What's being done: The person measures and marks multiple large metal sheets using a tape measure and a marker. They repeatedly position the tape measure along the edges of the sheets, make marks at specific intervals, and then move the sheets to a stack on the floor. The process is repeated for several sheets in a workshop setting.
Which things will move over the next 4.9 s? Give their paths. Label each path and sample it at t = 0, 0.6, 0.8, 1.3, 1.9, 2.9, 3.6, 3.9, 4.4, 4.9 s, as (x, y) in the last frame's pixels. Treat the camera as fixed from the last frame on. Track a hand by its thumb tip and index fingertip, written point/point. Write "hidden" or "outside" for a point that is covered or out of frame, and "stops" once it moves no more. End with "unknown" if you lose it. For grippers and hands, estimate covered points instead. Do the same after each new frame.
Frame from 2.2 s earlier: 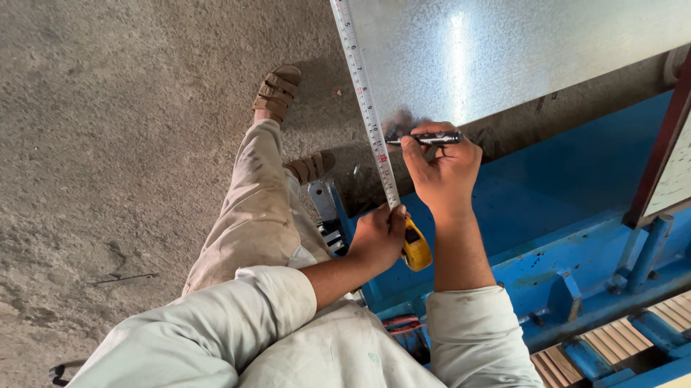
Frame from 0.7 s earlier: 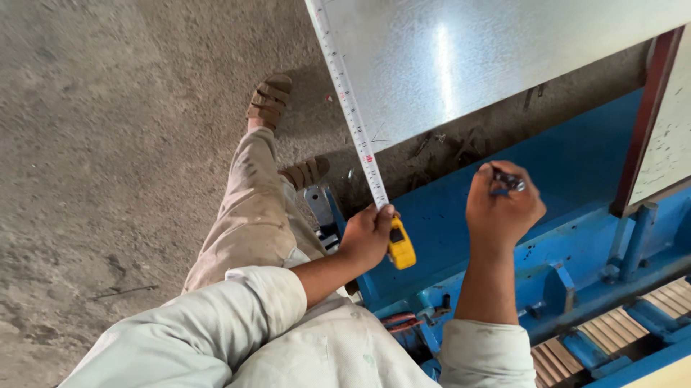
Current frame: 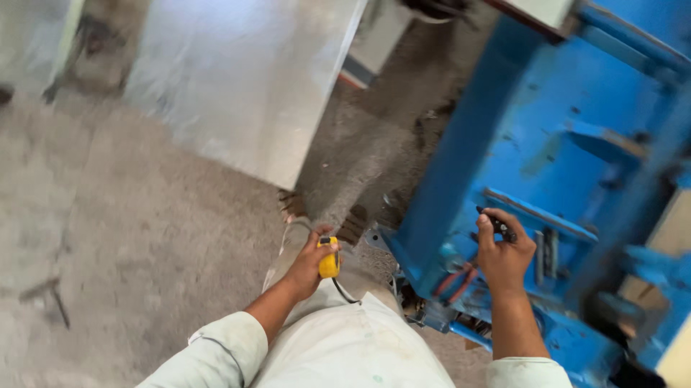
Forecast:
yellow tape measure: (328, 259) (487, 263) (508, 273) stops
black marker: (496, 223) (624, 338) (665, 346) (673, 342) (640, 333) (541, 334) (466, 247) hidden hidden hidden
black marker cap: hidden hidden (476, 245) (479, 247) (484, 250) (460, 264) (451, 224) hidden hidden hidden
long galvanized metal sheet: (248, 81) (248, 81) (248, 81) (248, 81) (248, 81) (248, 81) (248, 81) (248, 81) outside outside
left hand: (335, 249)/(332, 228) (481, 284)/(492, 258) (503, 293)/(514, 267) (484, 244)/(493, 237) (483, 248)/(487, 243) (456, 269)/(464, 257) (261, 226)/(254, 214) (241, 189)/(239, 187) (223, 154)/(235, 172) (203, 140)/(216, 149)
right hand: (482, 216)/(485, 212) (538, 317)/(548, 312) (551, 320)/(569, 317) (557, 315)/(575, 310) (551, 307)/(568, 303) (474, 286)/(473, 268) (460, 244)/(466, 231) (448, 192)/(462, 184) (317, 107)/(348, 117) (290, 106)/(335, 112)

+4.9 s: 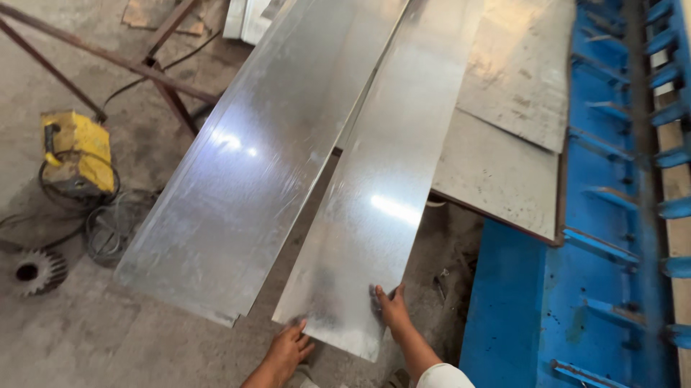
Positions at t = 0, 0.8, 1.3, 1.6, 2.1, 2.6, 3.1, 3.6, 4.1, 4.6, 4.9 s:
long galvanized metal sheet: (391, 178) (381, 175) (385, 169) (384, 165) (370, 176) (283, 256) stops
long galvanized metal sheet: (265, 162) (265, 162) (265, 162) (265, 162) (265, 162) (285, 149) (355, 198) (385, 208) (385, 214) (398, 238) (398, 238)
left hand: (304, 321)/(302, 322) (299, 311)/(295, 313) (311, 310)/(313, 313) (313, 309)/(317, 314) (312, 310)/(316, 313) (253, 327)/(259, 323) (295, 308)/(301, 311) (331, 333)/(334, 341) (320, 331)/(320, 342) (360, 381)/(352, 387) outside
right hand: (376, 286)/(402, 282) (376, 284)/(396, 265) (388, 288)/(398, 266) (375, 276)/(394, 257) (275, 265)/(275, 267) (279, 262)/(281, 264) (366, 305)/(372, 297) (391, 323)/(400, 310) (391, 327)/(399, 314) (553, 384)/(571, 385) outside/(576, 385)

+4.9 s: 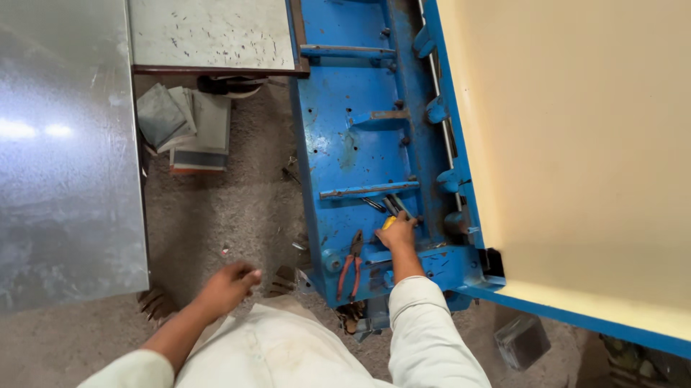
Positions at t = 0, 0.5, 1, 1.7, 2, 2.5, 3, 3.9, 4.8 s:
yellow tape measure: (390, 224) (313, 291) (223, 289) (158, 287) (154, 280) (196, 261) (201, 272) (208, 268) (202, 273)
black marker: (374, 205) (374, 205) (374, 205) hidden hidden hidden (338, 195) (357, 204) (374, 198)
left hand: (257, 274)/(256, 275) (304, 264)/(307, 249) (250, 260)/(245, 262) (32, 279)/(28, 282) (44, 286)/(41, 288) (205, 252)/(218, 256) (179, 272)/(189, 270) (186, 264)/(198, 262) (192, 261)/(207, 259)
right hand: (377, 228)/(406, 211) (331, 261)/(312, 253) (250, 285)/(248, 258) (196, 259)/(203, 257) (204, 260)/(210, 256) (207, 254)/(219, 251) (333, 202)/(337, 200) (358, 207)/(359, 200) (361, 208)/(371, 185)

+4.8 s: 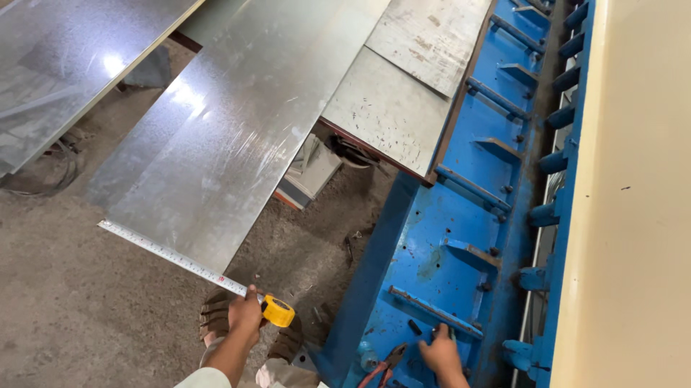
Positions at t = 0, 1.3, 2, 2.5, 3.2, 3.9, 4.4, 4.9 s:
yellow tape measure: (278, 311) (266, 295) (263, 296) (263, 297) (268, 294) (293, 331) (411, 322) (411, 319)
black marker: (436, 332) (149, 247) (160, 242) (161, 241) (269, 197) (421, 311) (477, 360) (470, 349)
left hand: (253, 287)/(263, 293) (238, 276)/(248, 286) (238, 280)/(248, 288) (239, 278)/(248, 288) (238, 278)/(252, 288) (290, 294)/(303, 292) (432, 344)/(431, 339) (431, 336)/(432, 332)
right hand: (417, 332)/(436, 317) (193, 255)/(194, 246) (192, 254)/(202, 246) (190, 253)/(197, 244) (285, 197)/(292, 195) (412, 311)/(411, 307) (462, 365)/(464, 354) (457, 359)/(456, 348)

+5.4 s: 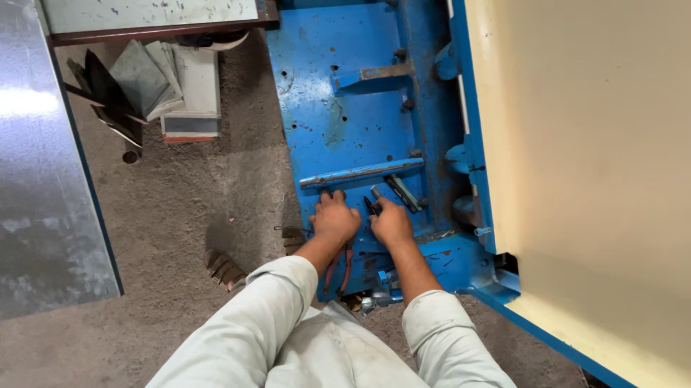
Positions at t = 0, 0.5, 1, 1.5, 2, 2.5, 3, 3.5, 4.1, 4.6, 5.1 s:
yellow tape measure: (313, 232) (321, 251) stops
black marker: (370, 207) (344, 250) (344, 250) (344, 250) (344, 250) (344, 250) (344, 250) (344, 250) (344, 250) (344, 250) (335, 243)
long galvanized metal sheet: (45, 172) (45, 172) (45, 172) (21, 65) (1, 118) outside outside outside stops
grey-green marker: (406, 192) (406, 192) (406, 192) (406, 192) (406, 192) (406, 192) (406, 192) (406, 192) (375, 208) (373, 212) (350, 228)
left hand: (354, 212)/(341, 195) (296, 250)/(283, 226) (76, 321)/(71, 314) (43, 304)/(61, 296) (41, 291)/(65, 281) (4, 307)/(26, 298) outside/(5, 310) (1, 302)/(10, 314) (54, 325)/(46, 323) (40, 350)/(28, 346) (144, 313)/(141, 295)
right hand: (371, 218)/(377, 204) (370, 220)/(379, 211) (237, 218)/(247, 207) (120, 220)/(156, 214) (112, 229)/(124, 213) (107, 235)/(105, 213) (95, 244)/(102, 232) (220, 234)/(229, 230) (365, 210)/(370, 206) (369, 219)/(375, 209) (343, 244)/(357, 230)

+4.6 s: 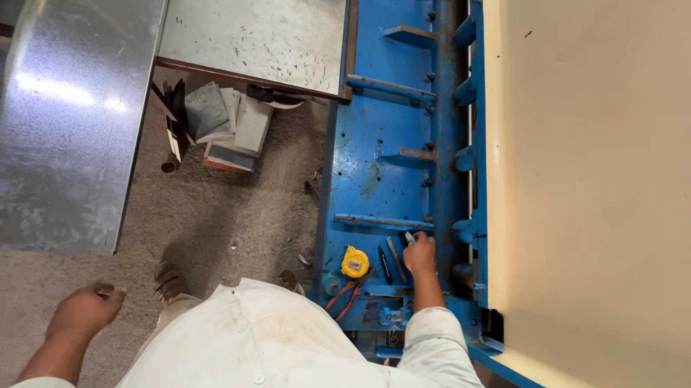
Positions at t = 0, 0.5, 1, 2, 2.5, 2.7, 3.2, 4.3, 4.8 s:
black marker: (384, 264) (385, 252) (399, 234) (472, 217) (472, 216) (473, 216) (465, 216) (441, 226) (431, 232)
black marker cap: hidden hidden (369, 209) (369, 209) (380, 207) (385, 206) (399, 204) (395, 233) hidden
grey-green marker: (410, 238) (388, 249) (399, 240) (473, 232) (470, 233) (470, 233) (466, 233) (449, 238) (444, 233)
left hand: (125, 292)/(108, 289) (238, 270)/(231, 259) (376, 269)/(387, 239) (404, 235)/(404, 225) (387, 204)/(392, 195) (384, 203)/(390, 196) (417, 205)/(430, 192) (414, 233)/(416, 230) (412, 234)/(415, 225)
right hand: (410, 241)/(414, 234) (383, 260)/(394, 252) (395, 246)/(400, 241) (451, 231)/(454, 231) (450, 231)/(453, 229) (450, 231)/(453, 230) (439, 234)/(443, 225) (424, 246)/(426, 239) (436, 239)/(434, 235)

